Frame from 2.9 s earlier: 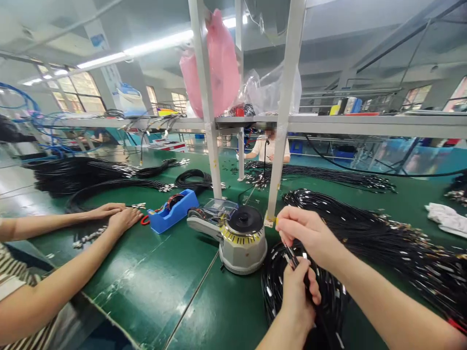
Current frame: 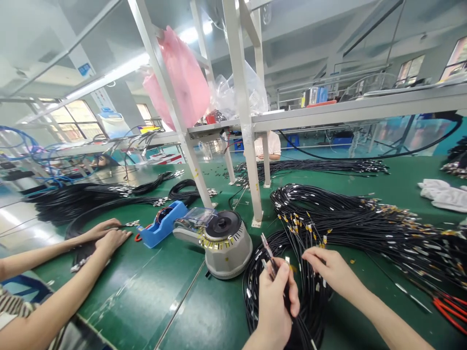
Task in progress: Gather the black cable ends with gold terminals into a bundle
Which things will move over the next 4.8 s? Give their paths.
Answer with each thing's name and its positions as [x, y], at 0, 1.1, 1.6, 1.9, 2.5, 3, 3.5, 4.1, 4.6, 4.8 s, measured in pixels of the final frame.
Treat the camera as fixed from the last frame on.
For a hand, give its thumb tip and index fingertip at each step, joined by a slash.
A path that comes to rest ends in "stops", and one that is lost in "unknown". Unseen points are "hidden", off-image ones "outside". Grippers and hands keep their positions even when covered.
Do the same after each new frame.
bundle of black cables: [283, 290] [291, 292] [292, 293] [292, 294] [291, 288] [278, 289] [290, 288] [287, 286] [275, 287] [275, 272]
small yellow tape piece: [287, 261] [294, 263] [300, 268] [300, 272] hidden hidden hidden hidden hidden hidden
small yellow tape piece: hidden hidden hidden hidden hidden [226, 240] [274, 209] [305, 225] [317, 223] [329, 213]
left hand: [287, 260]/[285, 265] [296, 265]/[295, 272] [300, 268]/[301, 278] [301, 270]/[305, 282] [287, 257]/[295, 265] [277, 255]/[299, 260] [292, 261]/[292, 267] [285, 257]/[286, 268] [277, 265]/[282, 284] [281, 255]/[283, 262]
right hand: [302, 252]/[301, 261] [297, 257]/[300, 271] [299, 265]/[297, 274] [299, 264]/[309, 280] [317, 250]/[318, 257] [224, 235]/[230, 243] [267, 224]/[272, 213] [304, 242]/[303, 226] [327, 244]/[318, 223] [325, 239]/[321, 217]

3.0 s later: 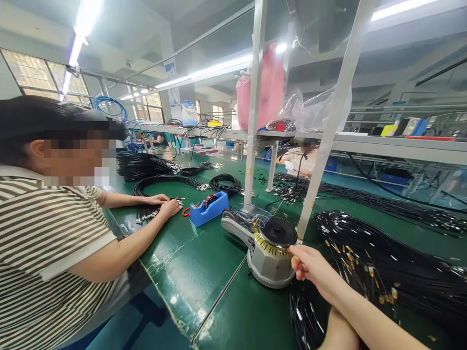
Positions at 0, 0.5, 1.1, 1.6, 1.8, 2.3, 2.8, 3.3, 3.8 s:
bundle of black cables: [337, 329] [366, 336] [362, 332] [374, 330] [355, 309] [355, 316] [359, 318] [359, 324] [356, 323]
small yellow tape piece: [289, 251] [385, 242] [398, 271] [396, 272] [418, 266] [392, 262] [381, 280] [371, 297] [368, 299]
left hand: [339, 288]/[368, 306] [372, 305]/[365, 312] [362, 297]/[356, 309] [378, 305]/[380, 329] [367, 294]/[361, 302] [381, 309]/[368, 307] [374, 305]/[366, 303] [368, 304]/[366, 303] [366, 304]/[365, 302]
right hand: [288, 245]/[292, 256] [375, 256]/[375, 244] [400, 291]/[391, 270] [413, 303]/[394, 272] [411, 295]/[401, 266] [391, 291]/[386, 259] [381, 302]/[393, 327] [376, 299]/[381, 316] [373, 300]/[380, 319]

